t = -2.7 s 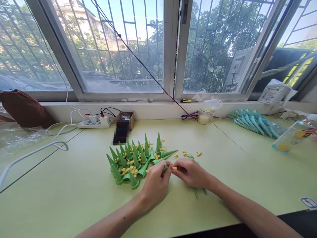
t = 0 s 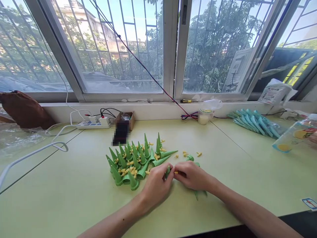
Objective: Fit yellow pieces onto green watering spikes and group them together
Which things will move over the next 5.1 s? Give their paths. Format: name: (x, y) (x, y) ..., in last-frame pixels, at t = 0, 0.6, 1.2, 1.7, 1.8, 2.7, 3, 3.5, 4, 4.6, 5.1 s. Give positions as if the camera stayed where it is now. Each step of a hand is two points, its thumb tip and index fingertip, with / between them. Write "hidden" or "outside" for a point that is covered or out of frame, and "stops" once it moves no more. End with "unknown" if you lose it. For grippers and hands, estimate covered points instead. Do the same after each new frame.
left hand: (173, 169)/(174, 177) (175, 170)/(174, 181) (173, 169)/(173, 176) (170, 166)/(172, 170) (170, 166)/(172, 170) (172, 167)/(173, 173) (172, 167)/(173, 173) (172, 168)/(173, 175) (173, 170)/(174, 178) stops
right hand: (173, 174)/(183, 178) (176, 175)/(182, 181) (173, 171)/(179, 178) (173, 169)/(178, 172) (173, 169)/(179, 173) (173, 172)/(180, 176) (173, 172)/(181, 176) (174, 172)/(183, 176) (174, 172)/(182, 179) stops

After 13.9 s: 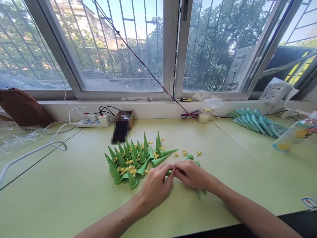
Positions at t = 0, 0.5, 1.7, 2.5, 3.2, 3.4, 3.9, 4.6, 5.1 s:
green watering spike: (169, 173) (169, 172) (166, 165) (165, 165) (161, 161) stops
green watering spike: (190, 157) (190, 157) (190, 157) (190, 157) (190, 157) (190, 157) (190, 157) (182, 165) (181, 166)
left hand: (172, 170)/(174, 174) (172, 171)/(175, 174) (171, 165)/(173, 167) (175, 177)/(178, 180) (177, 191)/(180, 198) (176, 181)/(179, 188) (171, 174)/(173, 181) (175, 177)/(178, 183) (175, 178)/(177, 184)
right hand: (174, 171)/(182, 175) (174, 171)/(183, 175) (172, 170)/(177, 176) (172, 166)/(171, 171) (171, 171)/(165, 168) (173, 165)/(167, 165) (178, 158)/(174, 159) (183, 168)/(180, 167) (181, 167)/(178, 167)

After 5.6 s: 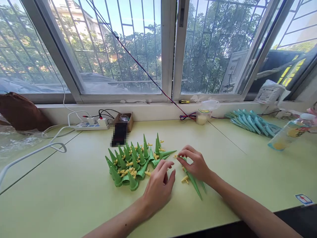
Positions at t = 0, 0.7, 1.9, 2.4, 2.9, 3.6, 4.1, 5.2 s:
green watering spike: (182, 159) (175, 168) (171, 161) (173, 162) (172, 159) (173, 153) (177, 157) (174, 151)
small yellow valve piece: (198, 154) (198, 154) hidden (190, 140) (181, 152) (184, 152) (182, 159) (186, 151)
left hand: (173, 171)/(175, 167) (175, 172)/(176, 172) (177, 167)/(176, 168) (179, 167)/(178, 169) (178, 163)/(177, 166) (177, 157)/(177, 161) (180, 160)/(183, 161) (177, 155)/(180, 157)
right hand: (179, 157)/(179, 159) (183, 157)/(181, 161) (186, 151)/(186, 151) (189, 141)/(189, 142) (187, 153)/(181, 153) (190, 154)/(185, 153) (185, 161)/(181, 159) (189, 152)/(188, 154)

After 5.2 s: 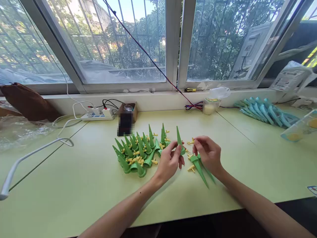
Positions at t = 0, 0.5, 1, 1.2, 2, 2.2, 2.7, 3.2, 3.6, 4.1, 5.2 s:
green watering spike: (180, 141) (180, 142) (182, 143) (180, 144) (180, 147) (180, 145) (179, 143) (180, 146) (182, 147) (180, 144) (198, 145)
small yellow valve piece: (191, 141) (187, 145) (187, 149) (186, 151) (185, 152) (187, 149) (187, 149) (186, 151) (186, 153) (185, 151) hidden
left hand: (183, 145)/(185, 147) (184, 145)/(186, 146) (191, 153)/(183, 153) (193, 155)/(183, 156) (189, 152)/(178, 159) (186, 149)/(182, 156) (184, 150)/(182, 154) (183, 150)/(181, 155) (184, 152)/(184, 152) (183, 149)/(182, 151) (181, 149)/(185, 157)
right hand: (195, 142)/(194, 144) (190, 146)/(189, 146) (192, 148)/(189, 148) (191, 150)/(189, 150) (189, 153)/(187, 154) (190, 152)/(188, 153) (190, 151)/(188, 152) (189, 151)/(188, 152) (188, 150)/(189, 157) (187, 148)/(187, 154) (200, 144)/(196, 147)

